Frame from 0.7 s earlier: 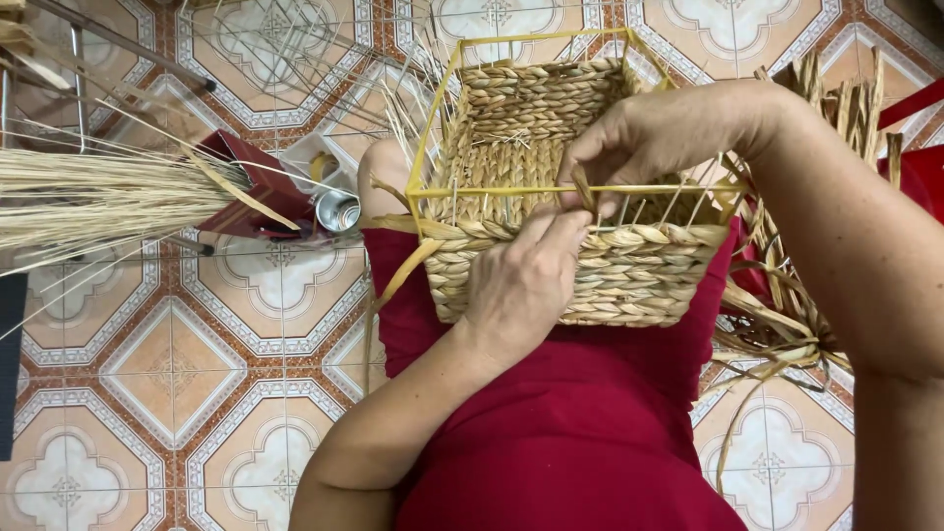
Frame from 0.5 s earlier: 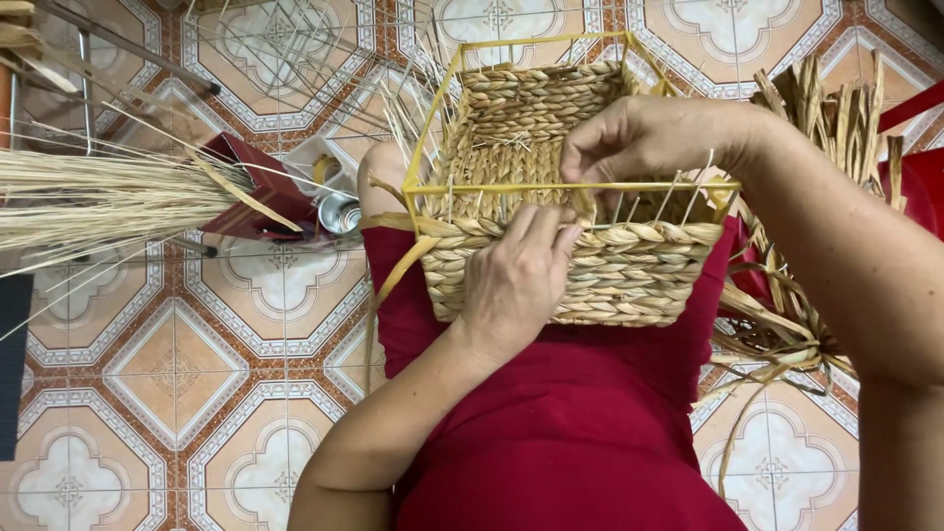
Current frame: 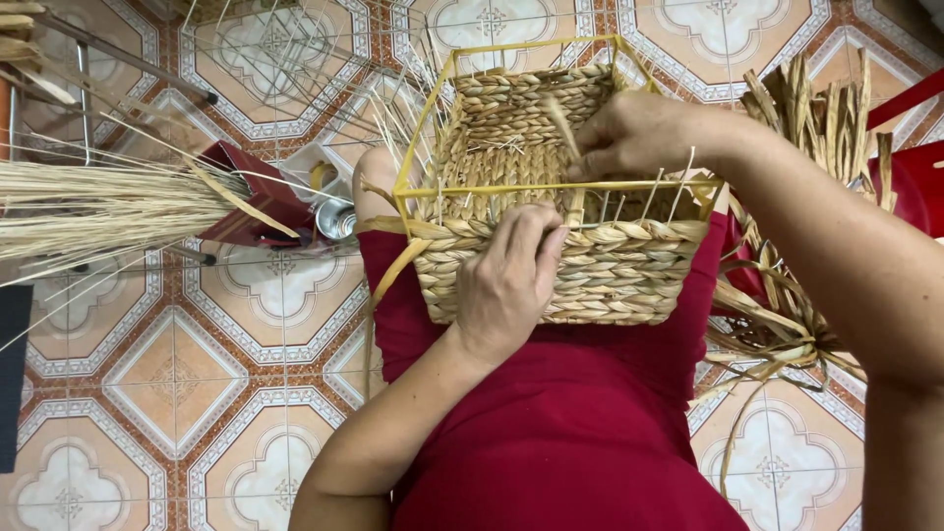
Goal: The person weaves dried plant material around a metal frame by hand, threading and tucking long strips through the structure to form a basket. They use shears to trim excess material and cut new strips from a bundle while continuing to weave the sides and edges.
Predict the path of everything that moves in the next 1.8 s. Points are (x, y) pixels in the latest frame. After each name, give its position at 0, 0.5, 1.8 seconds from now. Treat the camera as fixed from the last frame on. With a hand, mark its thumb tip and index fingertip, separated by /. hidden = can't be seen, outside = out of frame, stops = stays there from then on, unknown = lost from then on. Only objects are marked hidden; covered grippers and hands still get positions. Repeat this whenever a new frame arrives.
dried plant weaving strip: (574, 167) (583, 176) (585, 203)
left hand: (562, 233)/(548, 225) (554, 259)/(589, 229) (568, 243)/(571, 206)
right hand: (572, 193)/(574, 198) (593, 162)/(570, 142) (633, 193)/(592, 168)

